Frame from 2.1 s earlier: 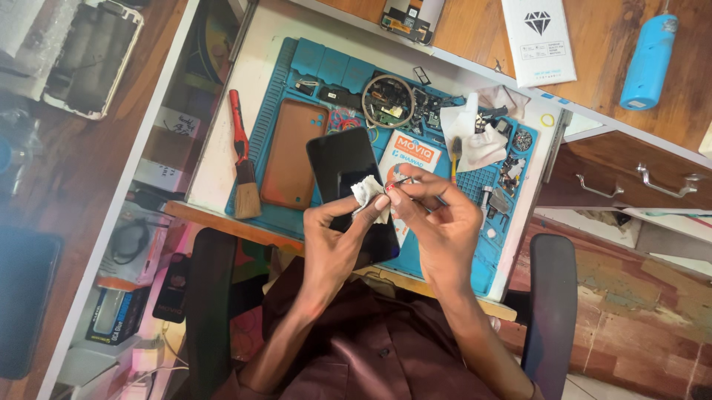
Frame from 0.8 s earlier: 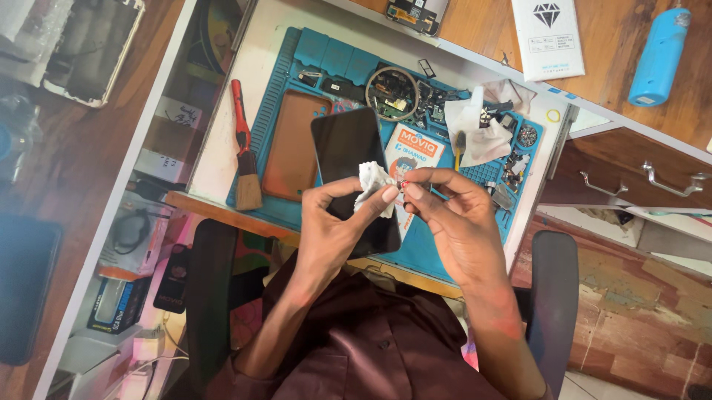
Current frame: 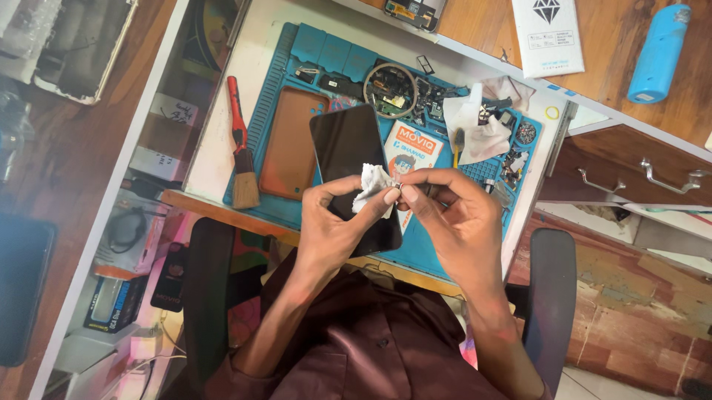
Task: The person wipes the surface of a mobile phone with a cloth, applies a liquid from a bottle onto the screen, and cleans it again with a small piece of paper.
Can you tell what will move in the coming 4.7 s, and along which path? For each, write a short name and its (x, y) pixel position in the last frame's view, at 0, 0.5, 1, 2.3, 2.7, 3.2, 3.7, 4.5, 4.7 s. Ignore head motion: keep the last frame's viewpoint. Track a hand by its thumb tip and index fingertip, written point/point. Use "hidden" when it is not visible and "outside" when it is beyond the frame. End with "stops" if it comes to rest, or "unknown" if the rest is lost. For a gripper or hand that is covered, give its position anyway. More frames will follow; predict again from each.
black smartphone with blue edges: (356, 181) (351, 183) (344, 181) (348, 178) (343, 181) (320, 176) (319, 179) (326, 182) (325, 184)
small white cleaning cloth: (374, 188) (362, 178) (359, 180) (368, 185) (363, 187) (335, 178) (335, 181) (344, 183) (343, 184)
small black SIM tray: (403, 187) (403, 177) (400, 171) (408, 171) (409, 176) (377, 169) stops
left hand: (392, 196)/(394, 189) (377, 184)/(378, 183) (378, 181)/(380, 181) (385, 191)/(385, 176) (383, 192)/(384, 183) (353, 182)/(354, 177) (353, 182)/(354, 178) (364, 182)/(366, 186) (364, 181)/(365, 187)
right hand: (409, 192)/(406, 177) (451, 173)/(447, 156) (426, 192)/(420, 184) (407, 189)/(406, 168) (400, 194)/(399, 177) (432, 186)/(435, 171) (405, 184)/(410, 171) (432, 192)/(423, 185) (416, 197)/(410, 186)

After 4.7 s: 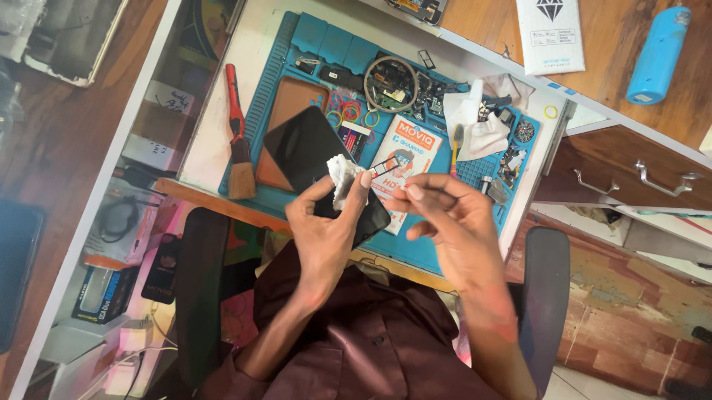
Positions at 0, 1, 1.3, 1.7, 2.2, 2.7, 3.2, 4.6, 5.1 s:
small white cleaning cloth: (345, 180) (346, 185) (348, 186) (347, 186) (355, 190) (355, 192) (353, 189) (340, 189) (344, 189)
small black SIM tray: (385, 167) (385, 168) (385, 167) (387, 170) (394, 178) (398, 178) (404, 170) (401, 203) (393, 204)
left hand: (367, 178)/(368, 185) (369, 185)/(369, 187) (373, 186)/(369, 190) (370, 187)/(365, 192) (377, 194)/(372, 194) (379, 193)/(376, 187) (376, 186)/(372, 182) (360, 189)/(360, 178) (363, 187)/(361, 175)
right hand: (418, 195)/(412, 185) (393, 184)/(391, 168) (388, 180)/(387, 170) (388, 183)/(382, 174) (394, 188)/(388, 181) (397, 188)/(390, 178) (404, 182)/(401, 154) (398, 217)/(400, 182) (394, 216)/(396, 181)

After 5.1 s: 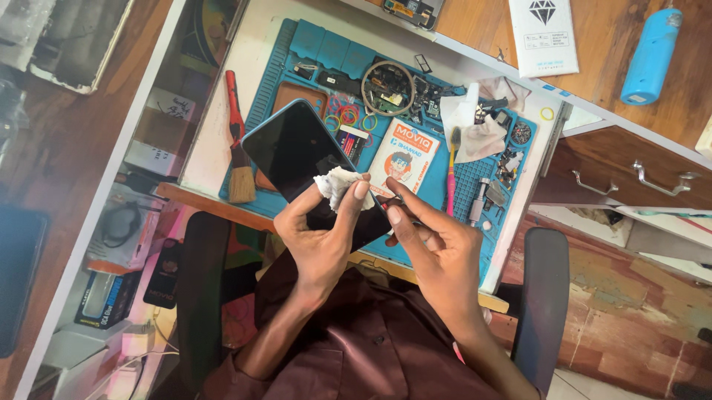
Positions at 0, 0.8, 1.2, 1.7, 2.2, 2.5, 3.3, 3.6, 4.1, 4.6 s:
black smartphone with blue edges: (316, 177) (322, 179) (327, 179) (367, 192) (373, 192) (371, 195) (361, 193) (363, 188) (370, 176) (364, 171)
small white cleaning cloth: (342, 188) (340, 192) (347, 187) (380, 190) (383, 192) (395, 194) (397, 201) (392, 198) (406, 200) (398, 183)
left hand: (360, 186)/(359, 174) (363, 196)/(362, 188) (365, 192)/(364, 187) (382, 193)/(388, 201) (388, 199)/(387, 205) (387, 196)/(384, 213) (394, 203)/(392, 203) (394, 197)/(390, 197) (403, 194)/(404, 185) (398, 182)/(397, 171)
right hand: (392, 214)/(393, 180) (400, 228)/(388, 229) (395, 220)/(382, 217) (401, 205)/(401, 190) (407, 201)/(400, 195) (417, 191)/(409, 187) (412, 197)/(405, 193) (409, 198)/(407, 190) (430, 190)/(410, 184) (426, 187)/(441, 179)

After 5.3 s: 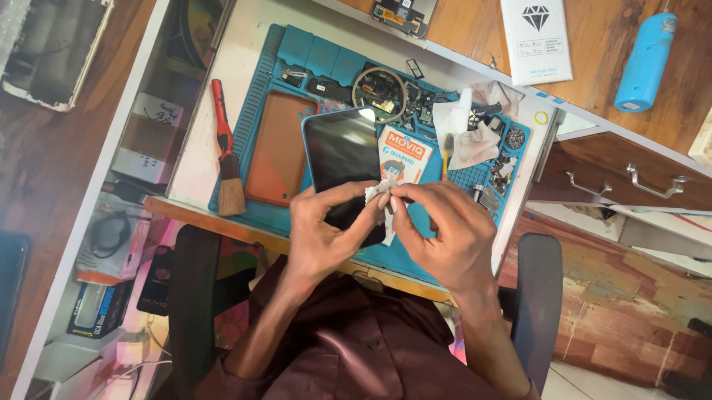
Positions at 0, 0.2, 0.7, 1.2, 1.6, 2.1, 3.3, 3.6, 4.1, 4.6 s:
black smartphone with blue edges: (346, 180) (344, 183) (345, 186) (282, 187) (285, 188) (331, 195) (321, 218) (316, 212) (332, 200) (350, 196)
small white cleaning cloth: (380, 200) (380, 203) (380, 211) (316, 186) (322, 189) (369, 207) (363, 226) (365, 224) (388, 200) (388, 219)
left hand: (381, 198)/(383, 184) (377, 204)/(377, 187) (378, 218)/(374, 198) (312, 183)/(309, 178) (321, 189)/(317, 186) (363, 210)/(363, 211) (355, 228)/(350, 224) (349, 223)/(346, 220) (364, 210)/(366, 214) (347, 178)/(382, 200)
right hand: (398, 196)/(402, 186) (395, 198)/(400, 190) (400, 198)/(411, 189) (481, 199)/(479, 200) (488, 191)/(491, 184) (415, 207)/(414, 183) (374, 231)/(367, 219) (381, 215)/(377, 211) (404, 195)/(405, 186) (421, 228)/(404, 220)

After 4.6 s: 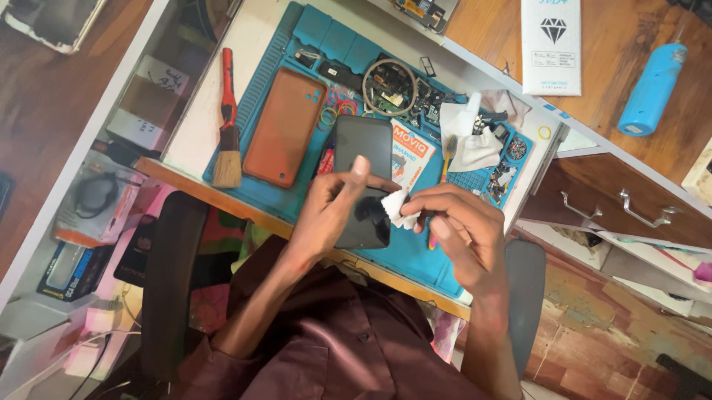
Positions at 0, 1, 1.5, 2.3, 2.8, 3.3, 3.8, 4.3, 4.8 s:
black smartphone with blue edges: (362, 182) (370, 177) (361, 183) (344, 190) (337, 166) (368, 169) (361, 167) stops
small white cleaning cloth: (399, 208) (427, 207) (403, 196) (372, 196) (365, 172) (388, 179) stops
clear pinkish plastic bottle: hidden hidden hidden outside (464, 42) (535, 78) (536, 74) (542, 77) (550, 81)
left hand: (363, 162)/(392, 190) (399, 196)/(406, 174) (391, 204)/(385, 201) (363, 196)/(351, 201) (342, 170)/(343, 180) (376, 173)/(371, 186) (364, 169)/(363, 185) stops
right hand: (433, 221)/(416, 211) (434, 214)/(449, 187) (452, 181)/(452, 162) outside (416, 19)/outside (474, 69)/(476, 78) (472, 68)/(479, 76) (475, 72)/(487, 86) (478, 73)/(498, 86)

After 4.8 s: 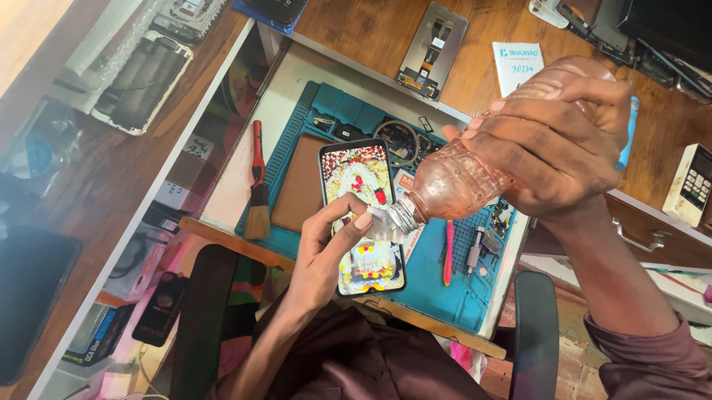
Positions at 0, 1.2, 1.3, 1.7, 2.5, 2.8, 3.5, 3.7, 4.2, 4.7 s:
black smartphone with blue edges: (362, 218) (345, 234) (343, 234) (334, 236) (370, 230) (374, 232) (372, 219) (368, 221) (374, 222) (364, 221)
small white cleaning cloth: (384, 224) (371, 236) (369, 237) (357, 238) (429, 218) (441, 237) (451, 227) (462, 227) (444, 220) (424, 233)
clear pinkish plastic bottle: (508, 142) (408, 48) outside outside outside stops
left hand: (366, 220)/(364, 230) (350, 233)/(349, 242) (347, 235)/(347, 243) (337, 236)/(339, 244) (378, 234)/(388, 228) (345, 211)/(319, 155) (316, 189)/(377, 172) (312, 194)/(382, 183) (332, 208)/(357, 158) (304, 199)/(352, 159)
right hand: (452, 137)/(469, 147) (364, 74)/(403, 14) (355, 24)/outside outside (445, 227)/(444, 211) (453, 241)/(458, 234) (465, 237)/(463, 226) (474, 235)/(472, 225) (461, 229)/(452, 222) (433, 245)/(435, 233)

